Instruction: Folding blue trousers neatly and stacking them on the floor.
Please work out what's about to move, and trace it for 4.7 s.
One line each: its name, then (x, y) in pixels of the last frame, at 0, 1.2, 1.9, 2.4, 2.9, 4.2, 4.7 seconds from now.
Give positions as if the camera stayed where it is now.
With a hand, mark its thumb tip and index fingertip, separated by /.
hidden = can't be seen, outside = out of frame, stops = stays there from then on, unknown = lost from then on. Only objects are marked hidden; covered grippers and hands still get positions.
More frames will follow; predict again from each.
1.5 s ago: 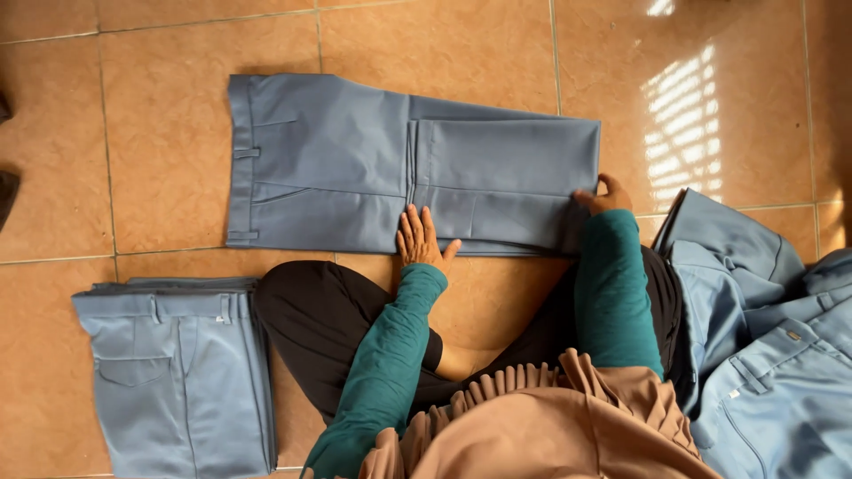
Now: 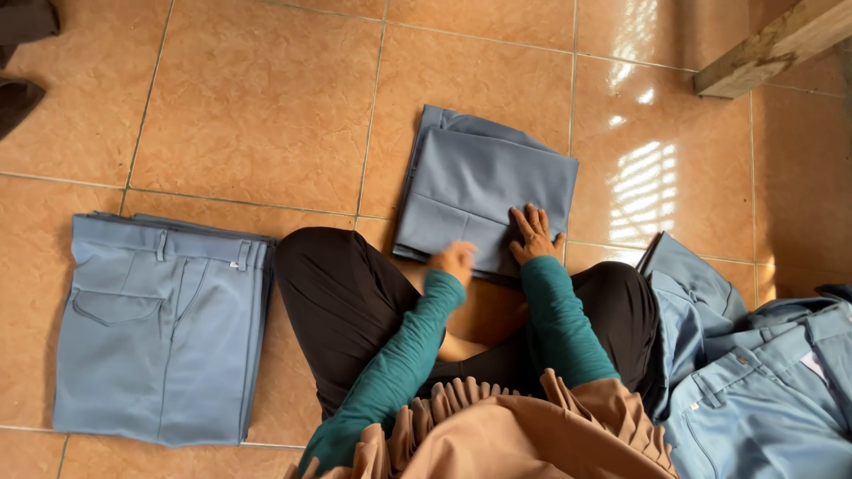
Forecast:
blue trousers: (487, 193) (481, 181) (471, 178) (477, 171) (468, 188) (512, 168) (512, 190)
left hand: (464, 258)/(473, 253) (451, 202)/(439, 180) (448, 198)/(439, 173) (447, 194)/(438, 171) (426, 212)/(408, 191) (574, 175)/(551, 145) (475, 247)/(455, 255)
right hand: (511, 245)/(511, 209) (506, 194)/(514, 172) (500, 149)/(510, 124) (491, 204)/(501, 179) (524, 212)/(538, 190) (506, 247)/(513, 241) (524, 254)/(530, 253)

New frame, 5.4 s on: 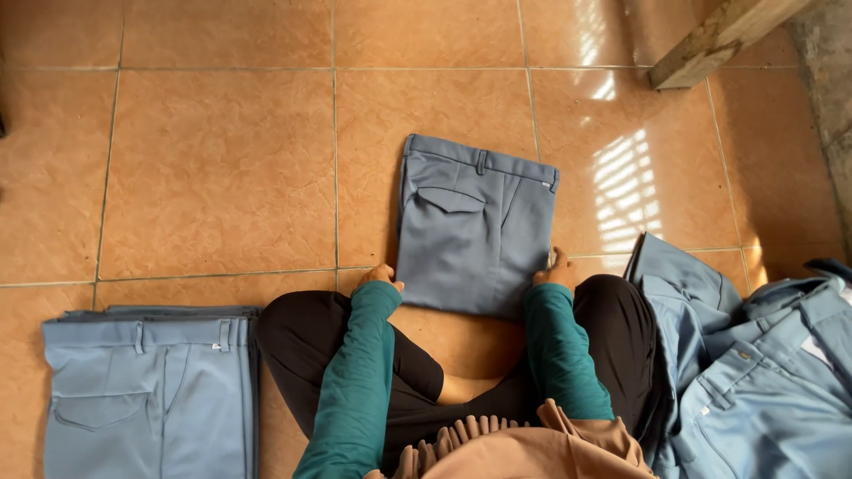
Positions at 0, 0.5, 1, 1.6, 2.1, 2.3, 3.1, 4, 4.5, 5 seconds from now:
blue trousers: (475, 229) (480, 240) (473, 227) (482, 226) (475, 232) (474, 239) (470, 232) (470, 231) (480, 228) (406, 186)
left hand: (400, 285)/(392, 278) (411, 244)/(401, 243) (404, 246)/(399, 249) (413, 215)/(393, 195) (394, 211)/(390, 204) (407, 193)/(396, 199) (447, 191)/(443, 163) (420, 215)/(392, 212) (420, 215)/(406, 217) (300, 196)/(278, 193)
right hand: (543, 270)/(552, 249) (436, 157)/(439, 146) (436, 127)/(444, 128) (508, 171)/(510, 163) (523, 218)/(539, 202) (544, 206)/(555, 203) (511, 197)/(531, 176) (519, 232)/(539, 228) (517, 226)/(530, 226) (429, 204)/(440, 188)

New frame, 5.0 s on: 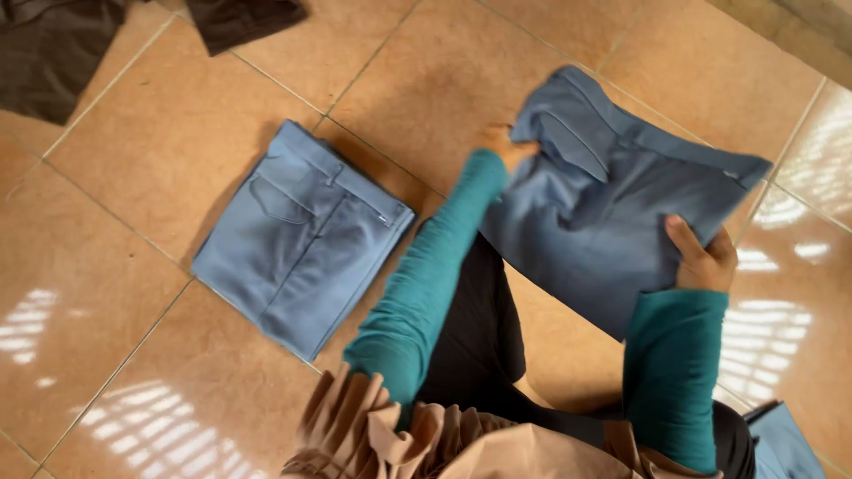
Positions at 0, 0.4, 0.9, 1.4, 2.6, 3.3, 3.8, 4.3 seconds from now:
blue trousers: (612, 200) (369, 149) (340, 226) (336, 228) (307, 233) stops
left hand: (533, 148)/(510, 135) (274, 106)/(249, 102) (281, 202)/(258, 195) (236, 244)/(220, 245) (389, 193)/(378, 170) (436, 177)/(428, 156) (537, 186)/(527, 167) (687, 250)/(683, 228)
right hand: (674, 223)/(687, 217) (418, 166)/(434, 153) (367, 243)/(390, 236) (356, 261)/(371, 253) (394, 194)/(399, 174) (446, 173)/(457, 156) (547, 188)/(560, 176) (721, 278)/(738, 275)

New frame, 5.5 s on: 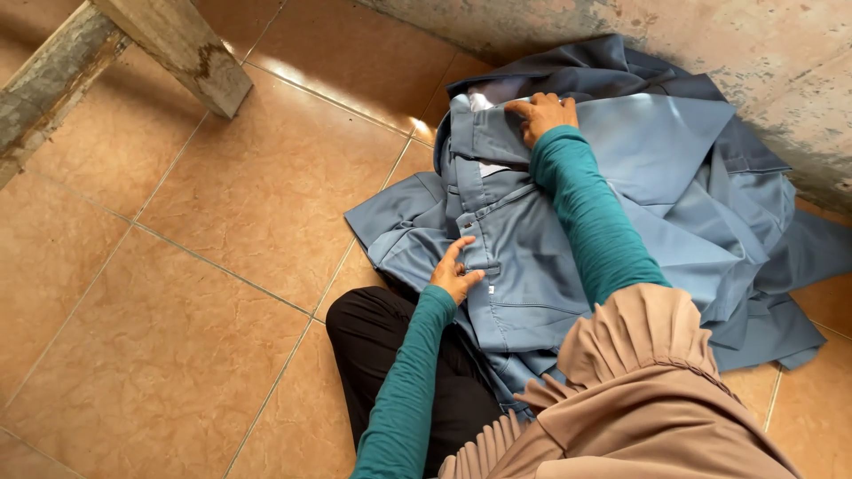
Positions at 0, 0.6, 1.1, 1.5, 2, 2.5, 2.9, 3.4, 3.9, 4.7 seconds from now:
blue trousers: (626, 239) (593, 243) (564, 235) (446, 278) (407, 291) (148, 410) (342, 306) (260, 371) (170, 461) outside
left hand: (479, 273)/(471, 239) (406, 233)/(392, 196) (320, 227)/(318, 208) (162, 286)/(153, 281) (125, 318)/(119, 323) (5, 325)/outside outside outside outside outside
right hand: (524, 126)/(510, 108) (453, 246)/(464, 225) (446, 246)/(458, 233) (390, 257)/(390, 250) (378, 312)/(386, 298) (304, 188)/(308, 191) (286, 353)/(290, 347) (242, 462)/(239, 463) outside (275, 436)/(263, 428)

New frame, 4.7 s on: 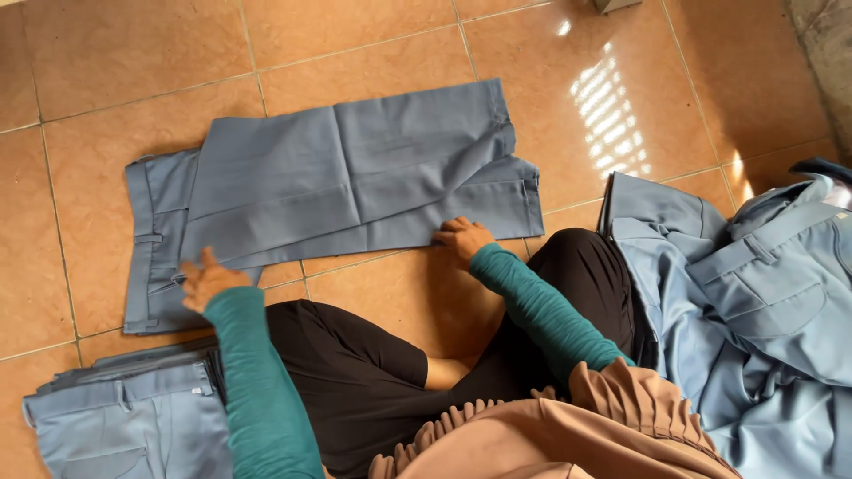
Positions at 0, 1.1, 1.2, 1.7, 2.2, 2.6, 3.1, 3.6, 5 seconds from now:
blue trousers: (339, 186) (338, 194) (341, 204) (335, 208) (334, 211) (381, 218) (405, 241) (345, 240) (366, 239)
left hand: (231, 274)/(213, 247) (326, 251)/(322, 249) (337, 257)/(333, 254) (341, 261)/(336, 253) (357, 272)/(348, 246) (452, 275)/(458, 241) (405, 220)/(423, 215) (341, 253)/(325, 246) (431, 208)/(423, 183)
right hand: (443, 244)/(439, 231) (526, 177)/(540, 165) (527, 203)/(538, 190) (508, 189)/(521, 172) (530, 180)/(539, 165) (592, 169)/(590, 154) (518, 206)/(526, 164) (498, 205)/(513, 188) (442, 201)/(443, 174)

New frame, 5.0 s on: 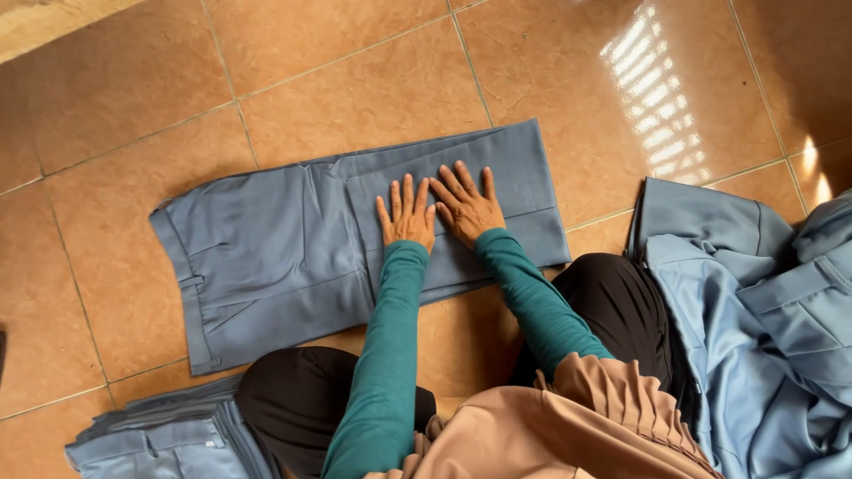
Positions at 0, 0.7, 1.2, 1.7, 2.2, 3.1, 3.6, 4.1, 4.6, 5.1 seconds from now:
blue trousers: (362, 246) (368, 239) (365, 223) (407, 233) (404, 240) (398, 245) (384, 242) (385, 234) (385, 225) (373, 213)
left hand: (430, 206)/(420, 179) (426, 258)/(395, 236) (455, 295)/(402, 257) (490, 305)/(477, 274) (508, 337)/(498, 322) (344, 300)/(319, 288) (346, 281)/(325, 265) (344, 278)/(322, 260) (344, 267)/(325, 250) (340, 264)/(316, 253)
right hand: (439, 199)/(437, 170) (529, 166)/(552, 124) (543, 203)/(558, 188) (566, 222)/(567, 184) (438, 312)/(432, 274) (452, 277)/(458, 247) (395, 280)/(390, 256) (362, 270)/(356, 240) (436, 159)/(447, 129) (442, 223)/(444, 195)

